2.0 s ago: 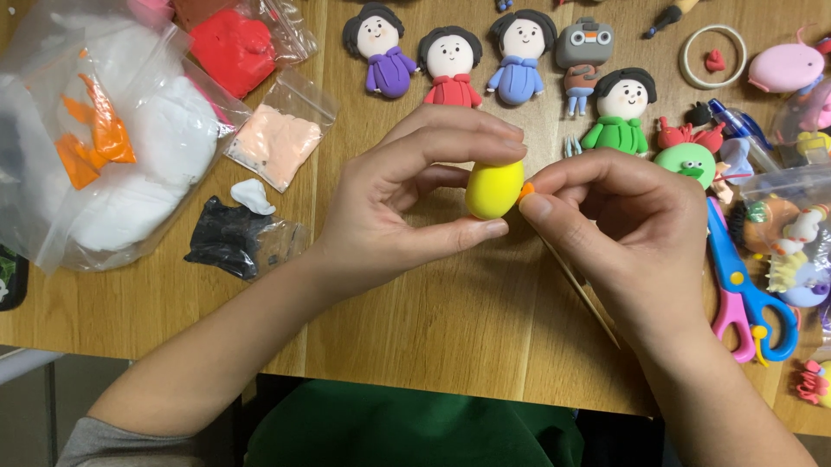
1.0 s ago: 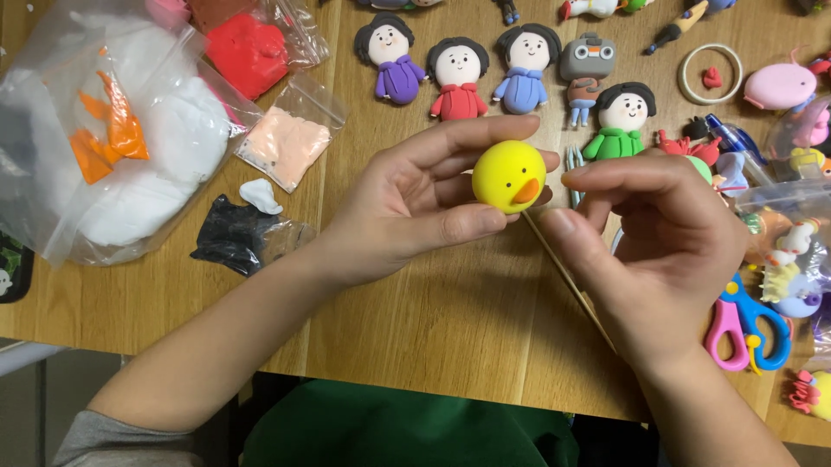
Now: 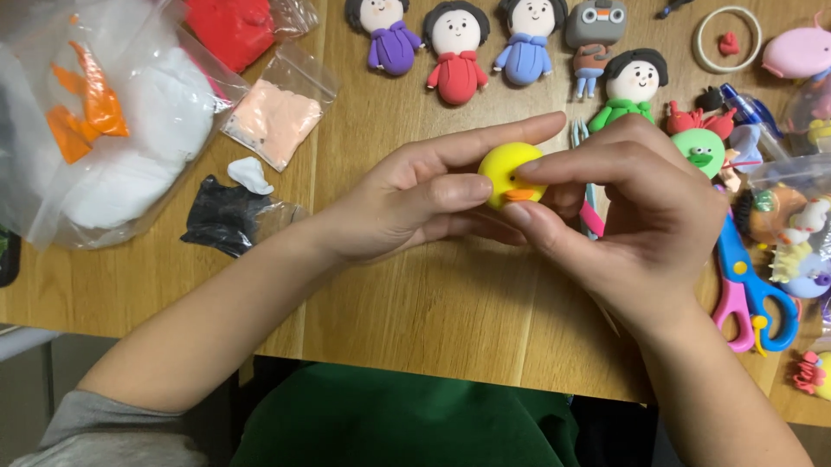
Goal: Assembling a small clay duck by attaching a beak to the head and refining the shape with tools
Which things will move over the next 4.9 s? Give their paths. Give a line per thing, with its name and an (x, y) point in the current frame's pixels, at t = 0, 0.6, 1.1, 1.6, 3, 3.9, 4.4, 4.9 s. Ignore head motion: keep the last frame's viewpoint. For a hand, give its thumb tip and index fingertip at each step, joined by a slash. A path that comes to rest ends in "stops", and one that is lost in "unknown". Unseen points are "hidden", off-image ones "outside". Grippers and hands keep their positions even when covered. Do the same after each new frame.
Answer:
yellow clay duck figure: (512, 175) (504, 156) (505, 160) (506, 161) (505, 158) (504, 154) (508, 165) (509, 166)
small orange clay beak: (519, 195) (521, 189) (524, 190) (511, 176) (519, 184) (510, 171) hidden hidden
left hand: (492, 184)/(553, 123) (481, 137)/(547, 133) (481, 145)/(546, 132) (483, 145)/(541, 124) (483, 149)/(541, 133) (483, 142)/(538, 131) (489, 156)/(540, 143) (491, 156)/(544, 146)
right hand: (509, 195)/(536, 170) (511, 190)/(536, 174) (516, 195)/(536, 182) (527, 203)/(556, 142) (515, 184)/(531, 171) (531, 190)/(560, 150) (505, 189)/(523, 175) (505, 190)/(521, 179)

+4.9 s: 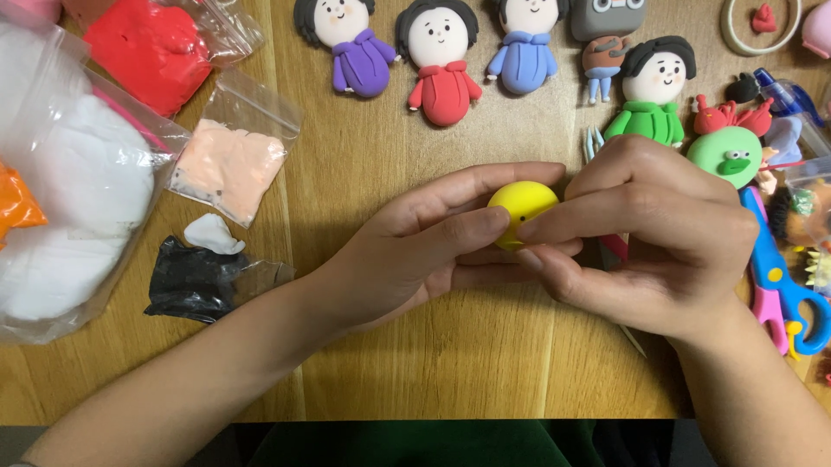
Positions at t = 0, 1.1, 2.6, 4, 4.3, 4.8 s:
yellow clay duck figure: (522, 211) (505, 187) (510, 206) (494, 201) (524, 267) (480, 254)
small orange clay beak: hidden (512, 205) (574, 205) (612, 187) (708, 136) (589, 214)
left hand: (503, 213)/(559, 175) (476, 183)/(532, 121) (514, 262)/(543, 153) (518, 257)/(522, 155) (526, 298)/(528, 237) (513, 304)/(509, 203)
right hand: (519, 240)/(539, 229) (544, 210)/(579, 177) (567, 209)/(582, 181) (611, 184)/(633, 165) (693, 145)/(732, 126) (583, 219)/(599, 192)

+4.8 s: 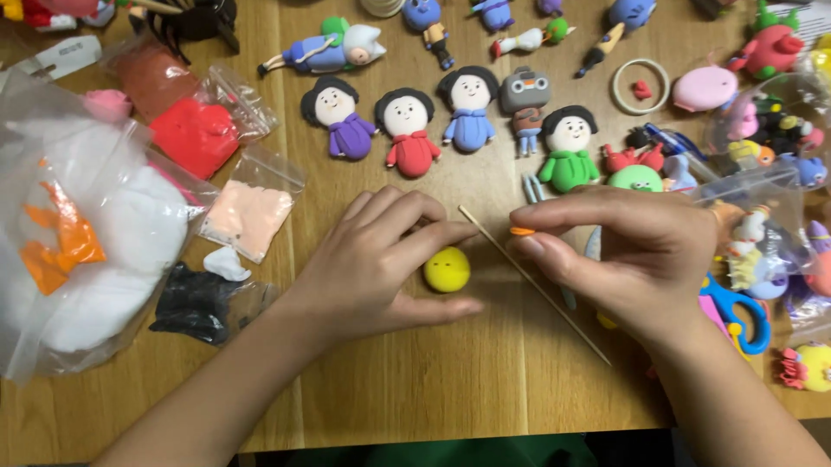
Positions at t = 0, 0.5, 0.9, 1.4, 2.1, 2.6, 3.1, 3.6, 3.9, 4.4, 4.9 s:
small orange clay beak: (522, 231) (475, 261) (474, 265) (475, 268) (481, 271) stops
left hand: (477, 311)/(467, 231) (459, 264)/(457, 247) (452, 269)/(458, 249) (458, 269)/(462, 250) (460, 267)/(465, 264) (462, 272)/(462, 253) (460, 272)/(466, 252) (461, 274)/(464, 254) (464, 275)/(465, 256) (462, 276)/(466, 255) (468, 284)/(467, 262)
right hand: (518, 235)/(526, 214) (487, 263)/(485, 238) (479, 262)/(490, 249) (483, 266)/(492, 251) (485, 264)/(495, 252) (485, 267)/(494, 255) (490, 268)/(500, 254) (488, 263)/(499, 255) (488, 265)/(499, 253) (490, 269)/(503, 251) (485, 279)/(495, 258)

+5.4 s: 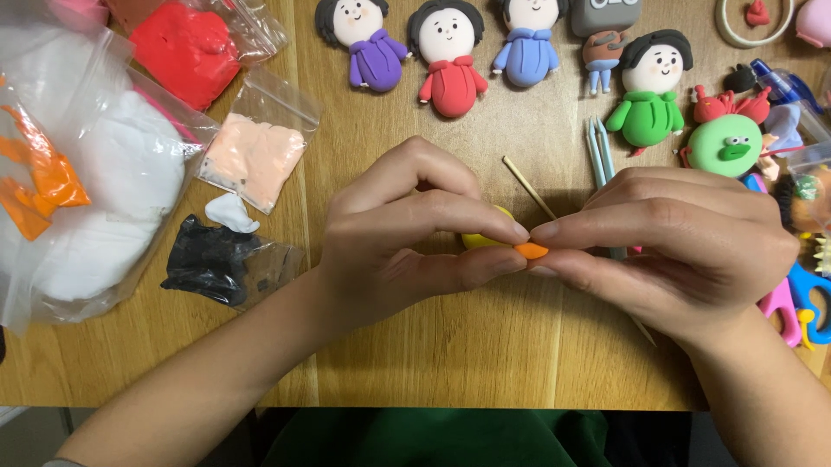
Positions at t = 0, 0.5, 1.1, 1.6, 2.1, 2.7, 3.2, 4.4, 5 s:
yellow clay duck figure: (486, 232) (486, 232) (486, 232) (486, 232) (486, 232) (486, 232) (486, 232) (494, 214) (498, 207)
small orange clay beak: (531, 250) (529, 246) (529, 238) (526, 243) (527, 249) (522, 247) (526, 246) (539, 228) (516, 223)
left hand: (520, 257)/(519, 230) (519, 257)/(514, 227) (525, 256)/(512, 216) (516, 251)/(513, 225) (512, 255)/(516, 231) (520, 255)/(519, 225) (510, 247)/(518, 225) (485, 240)/(510, 190) (495, 228)/(511, 173)
right hand: (544, 255)/(556, 231) (542, 250)/(546, 226) (545, 233)/(545, 217) (543, 239)/(552, 223) (546, 248)/(547, 229) (545, 248)/(544, 227) (548, 248)/(558, 224) (541, 225)/(564, 209) (516, 221)/(531, 212)

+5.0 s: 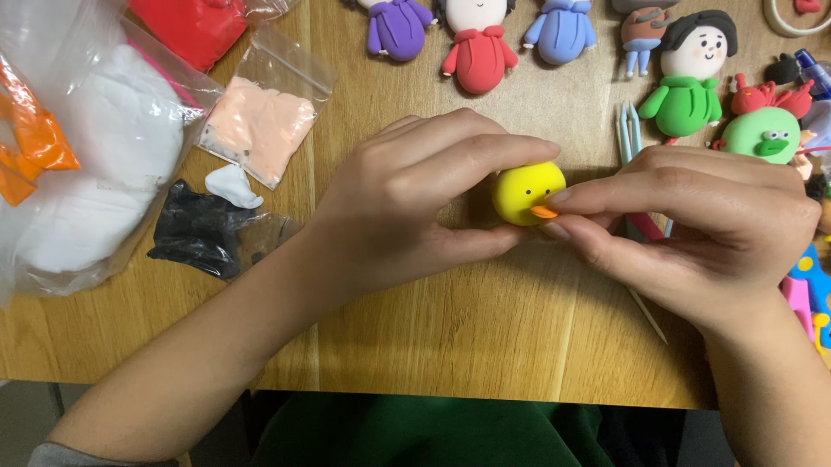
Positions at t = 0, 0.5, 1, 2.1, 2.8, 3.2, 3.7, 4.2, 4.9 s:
yellow clay duck figure: (528, 193) (530, 196) (531, 197) (499, 176) (513, 179) (512, 178) (517, 182) (532, 183) (552, 150)
small orange clay beak: (544, 211) (540, 214) (540, 215) (512, 201) (532, 205) (530, 202) (532, 207) (538, 205) (574, 170)
left hand: (519, 216)/(547, 156) (527, 222)/(549, 163) (529, 218)/(550, 165) (520, 186)/(493, 144) (522, 203)/(519, 149) (532, 194)/(526, 146) (525, 197)/(538, 153) (505, 190)/(549, 161) (540, 216)/(529, 116)
right hand: (545, 209)/(562, 200) (546, 217)/(559, 204) (544, 217)/(558, 200) (560, 195)/(575, 167) (534, 231)/(546, 197) (543, 227)/(532, 207) (544, 225)/(533, 214) (550, 215)/(537, 208) (599, 196)/(641, 158)

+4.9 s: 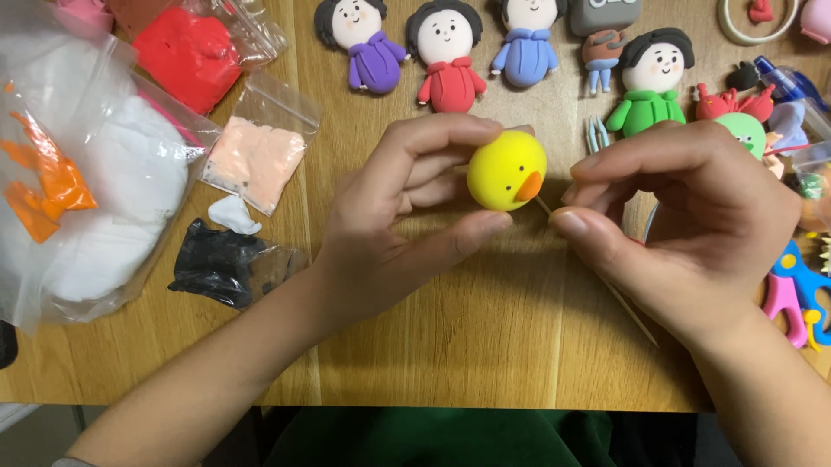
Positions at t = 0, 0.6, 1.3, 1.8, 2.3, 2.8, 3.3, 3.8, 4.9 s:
yellow clay duck figure: (506, 170) (519, 194) (518, 197) (517, 198) (513, 197) (499, 170) (499, 181) (484, 199) (485, 194)
small orange clay beak: (528, 187) (541, 214) (542, 215) (539, 219) (539, 214) (517, 175) (518, 194) stops
left hand: (501, 230)/(485, 140) (517, 254)/(516, 153) (518, 251)/(516, 161) (514, 255)/(511, 163) (514, 255)/(507, 163) (503, 231)/(487, 129) (501, 236)/(485, 150) (519, 240)/(470, 174) (513, 259)/(482, 148)
right hand: (560, 208)/(596, 172) (536, 227)/(574, 168) (554, 221)/(585, 179) (540, 222)/(569, 196) (531, 221)/(568, 188) (543, 213)/(581, 157) (548, 211)/(575, 166) (529, 204)/(543, 180) (551, 208)/(563, 167)

